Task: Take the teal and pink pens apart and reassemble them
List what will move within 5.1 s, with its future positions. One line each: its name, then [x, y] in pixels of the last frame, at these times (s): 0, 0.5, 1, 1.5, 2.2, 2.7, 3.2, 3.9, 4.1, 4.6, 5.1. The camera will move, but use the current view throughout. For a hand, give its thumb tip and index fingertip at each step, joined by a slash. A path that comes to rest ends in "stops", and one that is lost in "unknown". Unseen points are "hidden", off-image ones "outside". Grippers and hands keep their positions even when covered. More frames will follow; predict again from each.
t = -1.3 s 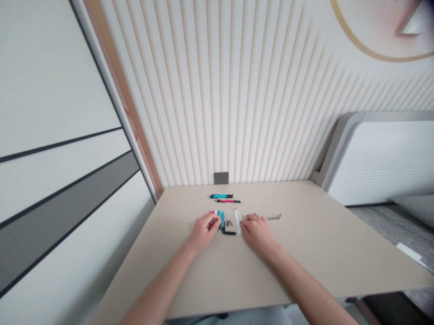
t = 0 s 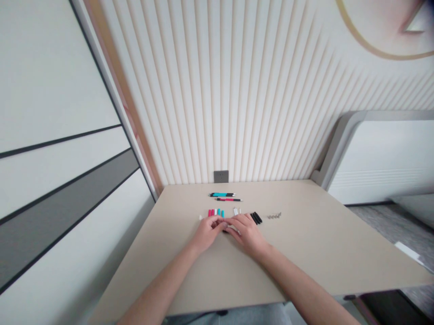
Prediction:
black pen grip: [230, 231] [230, 231] [230, 231] [227, 221] [262, 202] [260, 212] [259, 213] [258, 214] hidden hidden hidden
left hand: [227, 223]/[228, 224] [227, 226]/[230, 225] [227, 232]/[229, 232] [224, 224]/[227, 221] [210, 215]/[213, 213] [206, 216]/[209, 213] [202, 214]/[205, 211] [205, 225]/[209, 218] [206, 224]/[209, 222] [205, 222]/[208, 219] [206, 218]/[208, 206]
right hand: [228, 229]/[223, 221] [236, 218]/[231, 215] [234, 219]/[232, 219] [235, 223]/[228, 218] [266, 207]/[264, 205] [264, 214]/[263, 215] [264, 215]/[263, 218] [262, 212]/[262, 217] [258, 210]/[257, 215] [243, 201]/[242, 203] [245, 207]/[242, 208]

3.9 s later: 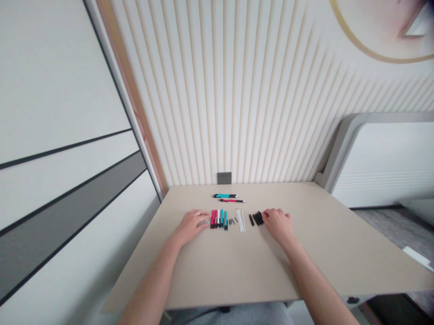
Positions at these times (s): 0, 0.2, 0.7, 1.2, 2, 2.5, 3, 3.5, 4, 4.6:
pink pen barrel: [230, 200] [230, 200] [229, 201] [229, 205] [227, 216] [225, 214] stops
silver pen tip: hidden hidden hidden hidden hidden hidden hidden [269, 203] [285, 214] [287, 216]
left hand: [209, 225]/[213, 218] [209, 223]/[212, 222] [208, 222]/[211, 218] [210, 218]/[211, 206] [215, 220]/[216, 217] [213, 217]/[215, 216] stops
right hand: [265, 213]/[264, 217] [260, 211]/[260, 216] [246, 202]/[245, 204] [248, 207]/[245, 209] [247, 213]/[245, 221] [245, 214]/[242, 217] [245, 213]/[242, 213] [272, 206]/[267, 205] [289, 218]/[284, 216] [259, 215]/[255, 212]

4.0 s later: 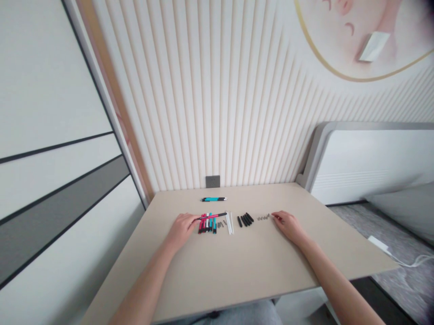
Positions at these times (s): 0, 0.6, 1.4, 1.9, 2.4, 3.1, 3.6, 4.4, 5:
pink pen barrel: [210, 217] [212, 219] [213, 221] [214, 221] [213, 222] [213, 222] [212, 224] [200, 209] [207, 221]
black pen grip: hidden hidden hidden hidden hidden hidden hidden [234, 228] [229, 241]
white ink refill: hidden hidden hidden hidden hidden hidden hidden [221, 225] [215, 240]
left hand: [200, 221]/[203, 219] [201, 222]/[203, 220] [201, 223]/[205, 223] [203, 223]/[206, 223] [202, 223]/[205, 222] [201, 224]/[205, 223] [202, 224]/[205, 224] [192, 215]/[193, 213] [199, 223]/[201, 223]
right hand: [275, 218]/[270, 217] [247, 217]/[243, 214] [230, 221]/[230, 222] [229, 224]/[226, 224] [228, 223]/[228, 220] [227, 225]/[225, 223] [226, 226]/[223, 224] [230, 229]/[227, 230] [225, 230]/[222, 228]

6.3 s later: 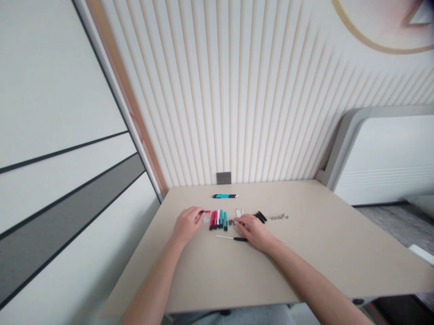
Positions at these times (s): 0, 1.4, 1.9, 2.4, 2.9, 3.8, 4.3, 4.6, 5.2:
pink pen barrel: [204, 212] [206, 221] [211, 220] [210, 219] stops
left hand: [203, 214]/[205, 213] [206, 224]/[207, 221] [211, 225]/[211, 224] [210, 225]/[210, 224] [209, 226]/[211, 224] [210, 223]/[212, 223] [210, 225]/[211, 224] [209, 225]/[209, 226] [209, 226]/[209, 227]
right hand: [238, 224]/[233, 224] [238, 226]/[233, 226] [237, 227]/[232, 227] [237, 226]/[233, 227] [237, 226]/[233, 227] [234, 228]/[230, 228] [231, 231]/[227, 232] stops

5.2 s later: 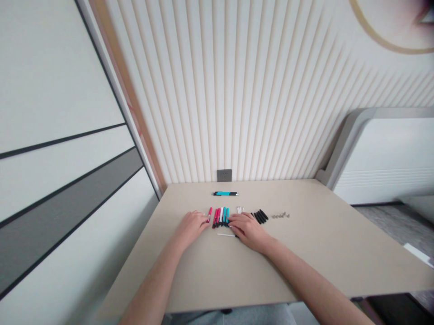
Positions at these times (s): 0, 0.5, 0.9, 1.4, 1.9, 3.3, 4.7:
left hand: [210, 224]/[209, 225] [212, 225]/[211, 226] [214, 228]/[216, 220] [213, 226]/[215, 221] [215, 227]/[216, 221] [204, 212]/[211, 205] [209, 210]/[213, 205]
right hand: [233, 228]/[227, 228] [233, 227]/[227, 228] [235, 227]/[230, 226] [235, 227]/[230, 227] [235, 227]/[230, 228] [242, 234]/[239, 231] [242, 236]/[238, 236]

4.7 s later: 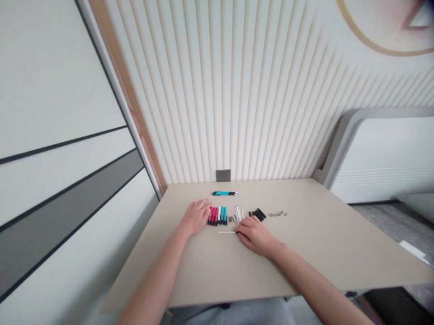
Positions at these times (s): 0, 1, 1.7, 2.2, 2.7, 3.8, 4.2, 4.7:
black pen grip: [238, 233] [239, 228] [244, 220] [258, 217] [259, 217] [253, 218] [247, 213] [254, 207]
white ink refill: [227, 232] [227, 229] [233, 221] [231, 208] [239, 211] [239, 216] stops
left hand: [209, 210]/[212, 204] [218, 222]/[222, 217] [222, 223]/[226, 222] [225, 219]/[230, 214] [247, 223]/[245, 225] [246, 221]/[249, 217] [241, 217]/[244, 215] [232, 212]/[231, 216]
right hand: [240, 234]/[236, 234] [241, 230]/[236, 229] [244, 223]/[239, 224] [253, 214]/[249, 218] [253, 214]/[251, 219] [248, 217]/[245, 207] [246, 217]/[245, 212] [254, 210]/[252, 205]

